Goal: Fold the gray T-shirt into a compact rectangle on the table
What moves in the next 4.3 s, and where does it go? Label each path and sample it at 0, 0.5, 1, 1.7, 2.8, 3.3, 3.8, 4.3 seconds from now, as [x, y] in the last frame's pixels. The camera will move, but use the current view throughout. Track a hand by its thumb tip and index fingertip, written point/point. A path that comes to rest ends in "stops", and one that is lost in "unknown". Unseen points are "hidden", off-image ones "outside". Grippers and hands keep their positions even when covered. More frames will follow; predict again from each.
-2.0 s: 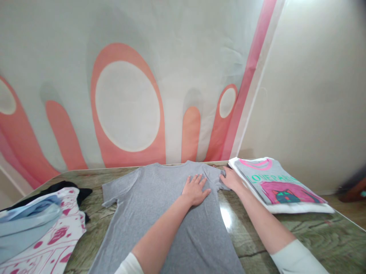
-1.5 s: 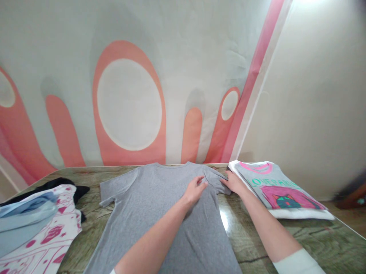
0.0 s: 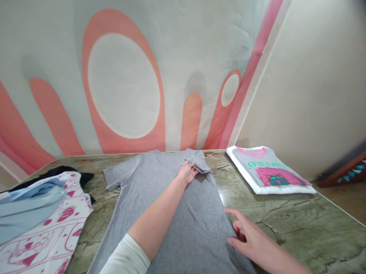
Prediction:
gray T-shirt: [170, 207] [164, 209] [160, 213] [160, 213] [166, 205] [167, 200] stops
left hand: [195, 163]/[194, 160] [182, 154]/[181, 152] [178, 160]/[175, 158] [174, 159]/[174, 159] [171, 156]/[171, 157] [170, 156]/[170, 156] [168, 156]/[166, 152] [184, 164]/[184, 161]
right hand: [232, 240]/[224, 214] [217, 255]/[200, 230] outside/[184, 254] outside [193, 179]/[191, 173] [194, 148]/[190, 144] [193, 148]/[192, 145] [186, 157]/[186, 152]

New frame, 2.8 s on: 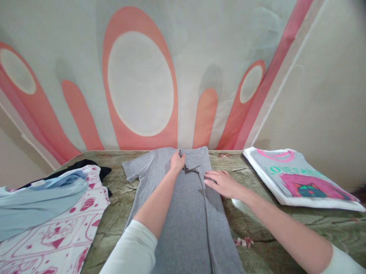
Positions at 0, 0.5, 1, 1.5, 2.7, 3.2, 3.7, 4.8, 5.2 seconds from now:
left hand: [184, 154]/[183, 155] [182, 154]/[182, 154] [180, 154]/[179, 150] [197, 164]/[197, 161] [179, 158]/[177, 158] [179, 158]/[177, 159] [179, 156]/[178, 156] [179, 156]/[181, 152] [185, 160]/[182, 156]
right hand: [207, 180]/[204, 174] [207, 147]/[203, 142] [206, 147]/[205, 144] [199, 156]/[198, 151] [197, 173]/[194, 172] [192, 171]/[191, 171] [193, 173]/[192, 172] [194, 174]/[190, 172] [204, 166]/[201, 165]

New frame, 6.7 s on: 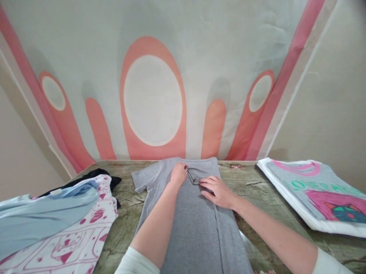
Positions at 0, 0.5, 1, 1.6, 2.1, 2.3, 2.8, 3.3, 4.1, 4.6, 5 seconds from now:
left hand: [186, 169]/[189, 167] [189, 168]/[187, 165] [187, 168]/[190, 166] [191, 170]/[189, 166] [189, 169]/[189, 163] [188, 169]/[189, 164] [189, 168]/[189, 164] [189, 169]/[189, 164] [189, 167]/[190, 164] [198, 169]/[199, 168] [201, 177]/[198, 178]
right hand: [203, 194]/[199, 187] [211, 160]/[207, 159] [211, 157]/[208, 156] [212, 159]/[209, 159] [202, 171]/[200, 171] [197, 178]/[198, 180] [196, 182]/[198, 180] [196, 183]/[197, 184] [198, 184]/[197, 186] [210, 169]/[205, 167] [209, 171]/[207, 167]

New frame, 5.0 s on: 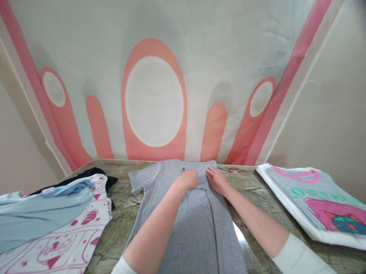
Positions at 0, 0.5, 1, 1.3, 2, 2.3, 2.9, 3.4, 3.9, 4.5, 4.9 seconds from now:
gray T-shirt: [183, 216] [184, 225] stops
left hand: [200, 181]/[197, 182] [204, 181]/[197, 173] [197, 177]/[191, 169] [200, 179]/[197, 171] [200, 181]/[201, 175] [216, 200]/[216, 189] [227, 246]/[219, 217] outside/[236, 248] outside/[247, 272] outside/[246, 266] outside/[249, 260]
right hand: [208, 175]/[206, 171] [208, 174]/[206, 170] [209, 174]/[206, 170] [209, 172]/[209, 166] [220, 175]/[217, 169] [221, 193]/[216, 183] [224, 209]/[219, 194] [237, 226]/[228, 206] [258, 263]/[240, 233] outside outside/[251, 268]

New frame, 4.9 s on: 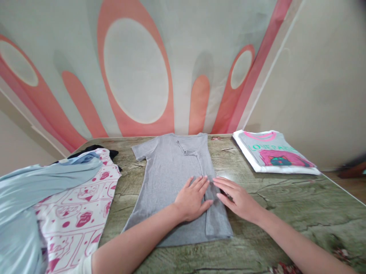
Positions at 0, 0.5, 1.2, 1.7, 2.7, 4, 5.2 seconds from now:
gray T-shirt: [177, 183] [177, 183] [177, 183] [179, 185] [189, 181] [191, 185] [187, 172]
left hand: [213, 202]/[212, 182] [195, 213]/[197, 191] [142, 162]/[137, 159] unknown
right hand: [220, 196]/[212, 185] [219, 203]/[213, 184] [184, 199]/[175, 190] [140, 218]/[133, 219] [179, 210]/[177, 211] [204, 159]/[200, 151] [190, 138]/[192, 139]

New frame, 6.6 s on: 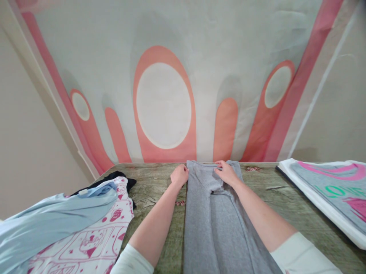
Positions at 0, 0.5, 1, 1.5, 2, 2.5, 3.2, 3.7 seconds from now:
gray T-shirt: [217, 216] [217, 216] [216, 216] [217, 215] [217, 215] [216, 214] [224, 235] [224, 240]
left hand: [188, 170]/[186, 172] [185, 169]/[184, 171] [189, 169]/[187, 169] [182, 167]/[182, 168] [188, 177]/[185, 180] [182, 178]/[183, 183] [192, 217]/[196, 212] [190, 201]/[186, 204]
right hand: [216, 169]/[215, 164] [216, 168]/[215, 164] [215, 168]/[215, 164] [215, 169]/[214, 165] [215, 169]/[214, 164] [215, 169]/[214, 164] [221, 175]/[217, 171] [214, 180]/[217, 177]

